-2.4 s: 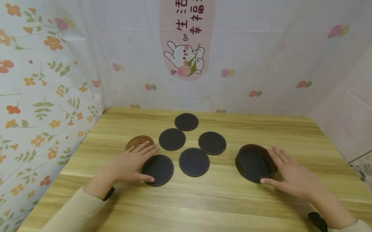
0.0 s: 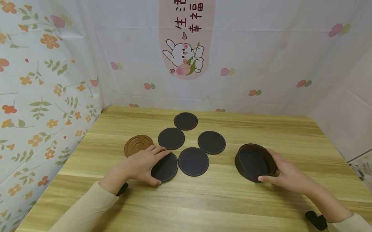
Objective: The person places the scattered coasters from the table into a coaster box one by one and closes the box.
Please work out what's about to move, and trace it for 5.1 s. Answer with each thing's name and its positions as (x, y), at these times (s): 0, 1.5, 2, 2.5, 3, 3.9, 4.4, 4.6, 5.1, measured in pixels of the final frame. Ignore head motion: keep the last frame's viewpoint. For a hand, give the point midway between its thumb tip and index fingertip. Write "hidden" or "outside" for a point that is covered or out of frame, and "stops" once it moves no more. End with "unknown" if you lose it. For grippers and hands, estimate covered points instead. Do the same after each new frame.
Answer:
round black coaster: (163, 166) (189, 163) (206, 163) (219, 162) (234, 157) (251, 158) (254, 161) (256, 161) (261, 162)
left hand: (168, 167) (193, 165) (210, 165) (223, 163) (238, 159) (255, 162) (259, 164) (261, 164) (265, 165)

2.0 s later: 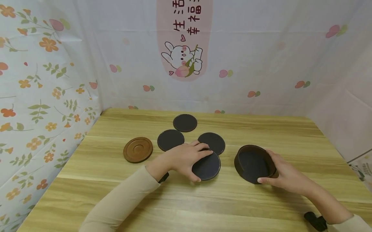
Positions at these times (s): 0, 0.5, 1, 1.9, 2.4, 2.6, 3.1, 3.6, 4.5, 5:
round black coaster: (205, 165) (218, 164) (234, 159) (250, 159) (254, 162) (256, 163) (260, 164) (255, 166) stops
left hand: (209, 166) (222, 165) (237, 161) (255, 163) (258, 165) (260, 165) (265, 166) (262, 164) (215, 145) (200, 152)

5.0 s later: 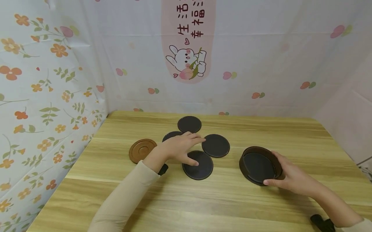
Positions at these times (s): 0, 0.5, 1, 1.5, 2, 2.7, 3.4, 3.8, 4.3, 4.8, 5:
round black coaster: (198, 165) (198, 165) (199, 165) (198, 167) (201, 167) (207, 165) (217, 164) (226, 163) (240, 162) (253, 160) (255, 161)
left hand: (204, 153) (202, 162) (203, 168) (203, 169) (204, 169) (209, 168) (220, 167) (228, 166) (242, 166) (254, 165) (257, 165)

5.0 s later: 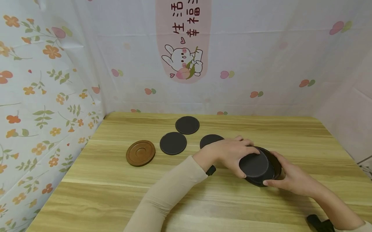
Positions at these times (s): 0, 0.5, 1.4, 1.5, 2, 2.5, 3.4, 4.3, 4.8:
round black coaster: (253, 162) (259, 166) (265, 166) (265, 166) (263, 165) (258, 167) stops
round black coaster: (210, 140) (210, 140) (210, 140) (210, 140) (210, 140) (210, 140) (210, 140) (212, 149) (212, 150)
left hand: (255, 166) (263, 169) (268, 168) (268, 169) (267, 169) (259, 164) (227, 150) (221, 149) (220, 149)

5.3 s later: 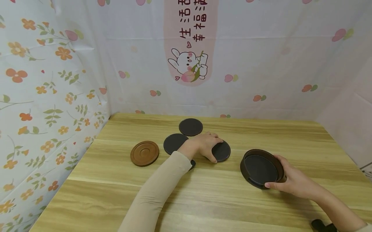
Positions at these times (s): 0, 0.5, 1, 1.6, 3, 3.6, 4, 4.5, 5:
round black coaster: (219, 150) (219, 151) (221, 153) (227, 154) (251, 161) (261, 166) (265, 167) stops
left hand: (223, 152) (223, 154) (225, 155) (232, 156) (255, 164) (265, 169) (269, 171) stops

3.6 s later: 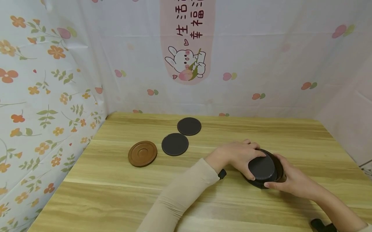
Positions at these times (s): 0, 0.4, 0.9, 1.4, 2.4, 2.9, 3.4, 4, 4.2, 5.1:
left hand: (264, 169) (268, 170) (271, 171) (270, 171) (242, 159) (216, 151) (188, 145) (180, 146) stops

